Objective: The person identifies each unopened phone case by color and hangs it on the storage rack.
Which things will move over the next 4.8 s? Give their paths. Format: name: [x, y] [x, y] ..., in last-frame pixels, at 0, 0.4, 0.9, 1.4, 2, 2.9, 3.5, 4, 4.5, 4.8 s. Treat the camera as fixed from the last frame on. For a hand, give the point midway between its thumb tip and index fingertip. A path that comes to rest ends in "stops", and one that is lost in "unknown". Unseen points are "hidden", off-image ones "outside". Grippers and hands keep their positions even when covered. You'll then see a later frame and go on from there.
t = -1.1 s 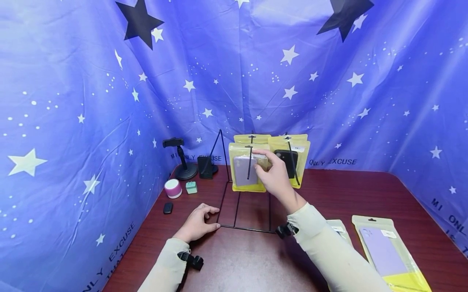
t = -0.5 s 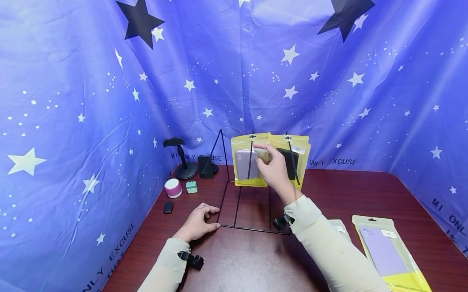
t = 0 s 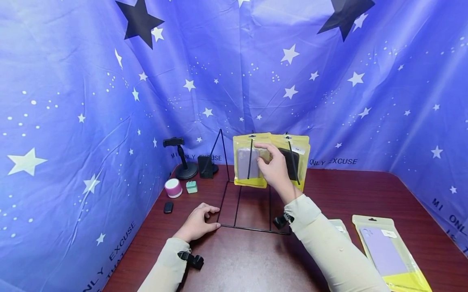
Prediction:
right hand: [259, 151] [259, 153] [262, 159] [275, 166] [301, 178] [345, 198] [393, 208] [392, 220] [392, 228] [392, 229]

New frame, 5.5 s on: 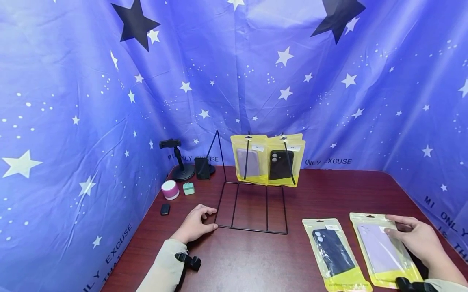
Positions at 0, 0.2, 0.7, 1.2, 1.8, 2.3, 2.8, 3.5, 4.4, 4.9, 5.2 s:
purple phone cases in yellow packaging: [382, 250] [383, 248] [383, 250] [388, 240] [396, 230] [394, 222] [399, 206] [384, 186] [362, 180] [355, 182] [351, 189]
right hand: [391, 224] [393, 222] [390, 223] [398, 213] [408, 210] [410, 204] [414, 188] [401, 170] [378, 164] [369, 170] [367, 175]

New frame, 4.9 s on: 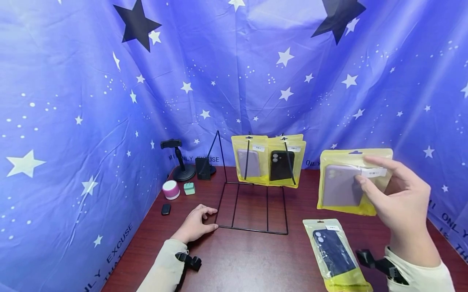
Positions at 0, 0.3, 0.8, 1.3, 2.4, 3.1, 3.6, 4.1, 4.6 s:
purple phone cases in yellow packaging: [352, 182] [349, 190] [339, 198] [320, 203] [291, 211] [278, 216] [267, 216] [260, 212] [257, 211]
right hand: [369, 170] [366, 175] [353, 185] [332, 188] [302, 199] [288, 205] [275, 204] [267, 201] [261, 195]

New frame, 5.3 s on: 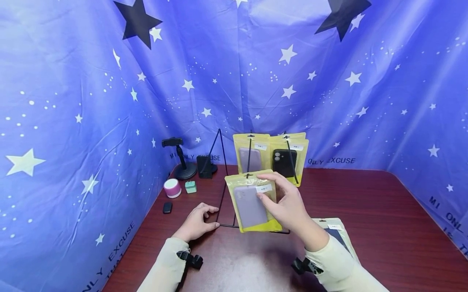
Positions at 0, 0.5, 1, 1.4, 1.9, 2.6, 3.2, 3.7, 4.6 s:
purple phone cases in yellow packaging: [254, 204] [252, 198] [248, 190] [248, 178] [247, 169] [248, 167] [250, 165] stops
right hand: [261, 187] [259, 187] [258, 181] [257, 170] [257, 159] [257, 156] [258, 158] [265, 164] [306, 192]

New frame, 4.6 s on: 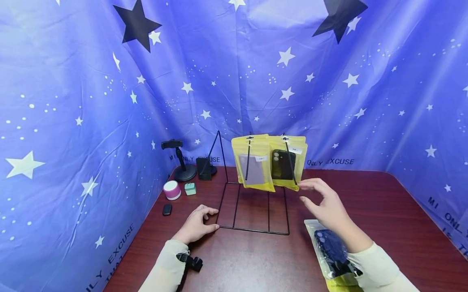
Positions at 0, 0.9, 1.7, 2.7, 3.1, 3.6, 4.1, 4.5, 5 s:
right hand: [305, 193] [344, 212] [341, 224] [346, 226] [347, 229] [348, 221] [348, 214] [347, 215] [345, 217]

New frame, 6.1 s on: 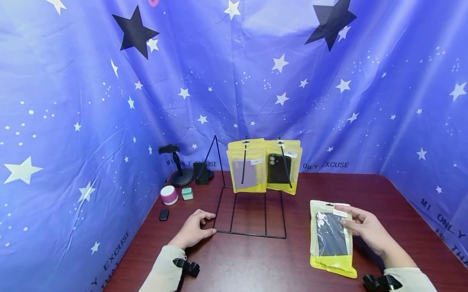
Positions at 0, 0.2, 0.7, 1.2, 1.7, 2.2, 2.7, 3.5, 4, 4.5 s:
black phone cases in yellow packaging: [331, 237] [332, 234] [338, 207] [338, 186] [340, 191] [321, 204] [304, 215] [293, 218] [288, 213] [282, 201]
right hand: [342, 216] [343, 213] [351, 189] [356, 168] [361, 172] [342, 185] [320, 201] [306, 203] [302, 201] [297, 190]

